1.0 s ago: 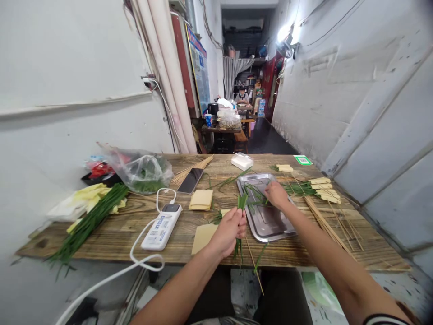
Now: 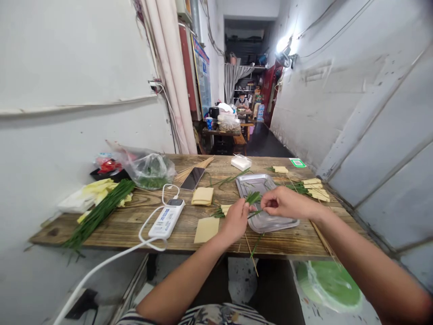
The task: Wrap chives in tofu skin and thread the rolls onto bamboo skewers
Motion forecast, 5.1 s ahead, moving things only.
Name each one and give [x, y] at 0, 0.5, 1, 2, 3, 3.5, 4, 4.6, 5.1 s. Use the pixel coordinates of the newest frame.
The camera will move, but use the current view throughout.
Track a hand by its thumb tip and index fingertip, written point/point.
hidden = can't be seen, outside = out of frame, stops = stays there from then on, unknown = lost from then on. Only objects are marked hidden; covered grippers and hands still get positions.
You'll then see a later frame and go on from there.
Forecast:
small bunch of green chives: [250, 201] [257, 206] [257, 208] [231, 217] [245, 204] [242, 189] [241, 185] [252, 197] [251, 198]
left hand: [252, 203]/[252, 211] [264, 209]/[259, 218] [264, 213]/[260, 222] [229, 217]/[229, 224] [245, 208]/[244, 215] [239, 191]/[238, 199] [236, 188]/[238, 195] [247, 200]/[249, 209] [243, 200]/[244, 209]
right hand: [269, 209]/[266, 214] [270, 198]/[267, 196] [271, 209]/[260, 192] [237, 215]/[241, 223] [247, 210]/[253, 213] [263, 194]/[263, 197] [261, 193]/[260, 197] [250, 210]/[250, 213] [269, 200]/[277, 207]

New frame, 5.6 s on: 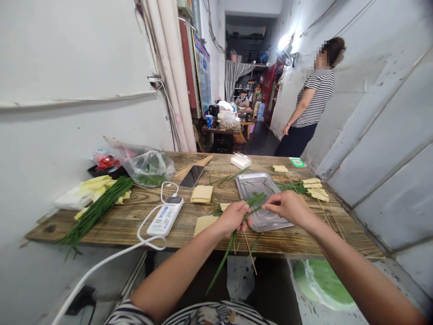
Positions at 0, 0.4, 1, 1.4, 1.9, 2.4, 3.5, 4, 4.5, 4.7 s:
small bunch of green chives: [253, 203] [256, 210] [254, 210] [255, 216] [258, 198] [259, 193] [253, 212] [247, 215] [248, 205] [245, 204]
left hand: [253, 206]/[251, 214] [261, 209]/[252, 221] [253, 210]/[254, 220] [257, 216]/[255, 226] [254, 202]/[257, 207] [257, 197]/[257, 208] [258, 214]/[250, 221] [253, 212]/[249, 220] [245, 205]/[242, 218] [246, 200]/[248, 210]
right hand: [262, 206]/[266, 212] [263, 206]/[272, 212] [260, 214]/[259, 215] [259, 218]/[262, 222] [262, 202]/[267, 207] [261, 191]/[259, 196] [254, 218]/[251, 213] [254, 213]/[260, 223] [251, 208]/[255, 221] [244, 205]/[245, 217]

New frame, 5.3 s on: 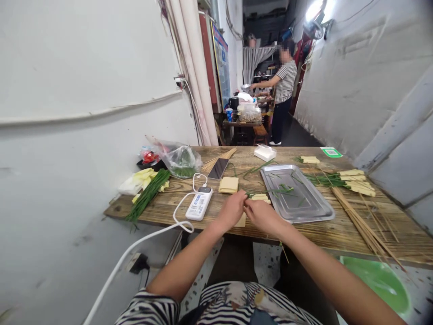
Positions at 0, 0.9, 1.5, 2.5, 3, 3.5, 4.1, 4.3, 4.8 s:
small bunch of green chives: [246, 199] [234, 218] [236, 218] [237, 219] [236, 217] [237, 217] hidden hidden hidden
single tofu skin sheet: [241, 220] [241, 220] [241, 220] [235, 210] stops
left hand: [246, 196]/[247, 203] [232, 218]/[233, 216] [231, 221]/[238, 219] [232, 224]/[236, 222] [231, 223]/[236, 220] [232, 222]/[237, 220] [233, 220]/[238, 220] [232, 219]/[238, 220] [231, 216]/[237, 217]
right hand: [246, 208]/[245, 209] [236, 217]/[240, 225] [239, 224]/[240, 226] [239, 226]/[240, 226] [241, 219]/[240, 223] [241, 219]/[239, 220] [239, 220]/[239, 221] [238, 222]/[239, 227] [238, 222]/[239, 222]

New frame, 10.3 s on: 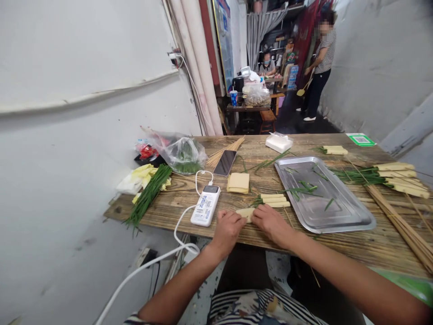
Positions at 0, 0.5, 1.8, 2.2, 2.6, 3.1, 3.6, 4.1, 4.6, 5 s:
left hand: [245, 222]/[248, 222] [245, 217]/[245, 224] [250, 230]/[254, 230] [250, 231]/[254, 232] [250, 231]/[252, 232] [249, 232]/[253, 233] [251, 234]/[253, 238] [248, 234]/[252, 235] stops
right hand: [253, 222]/[254, 224] [251, 218]/[258, 224] [261, 224]/[244, 210] [256, 229]/[252, 229] [254, 229]/[258, 233] [260, 227]/[245, 223] [260, 228]/[246, 223] [253, 230]/[259, 238] [256, 228]/[254, 233] [258, 238]/[252, 235]

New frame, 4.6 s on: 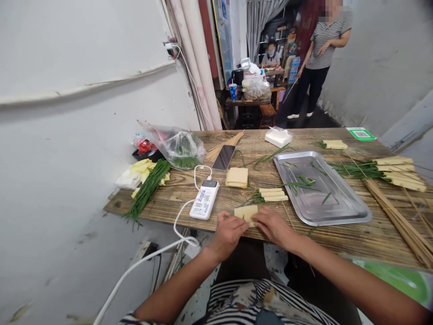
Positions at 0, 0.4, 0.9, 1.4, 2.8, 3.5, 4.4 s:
left hand: [245, 226]/[251, 228] [245, 225]/[250, 228] [246, 225]/[249, 228] [246, 225]/[248, 227] [244, 222]/[247, 223] [245, 222]/[247, 221] [243, 221]/[248, 220]
right hand: [254, 222]/[253, 226] [256, 231]/[250, 228] [252, 224]/[254, 227] [252, 222]/[255, 229] [252, 225]/[255, 227] [254, 222]/[255, 226] [256, 223]/[251, 219]

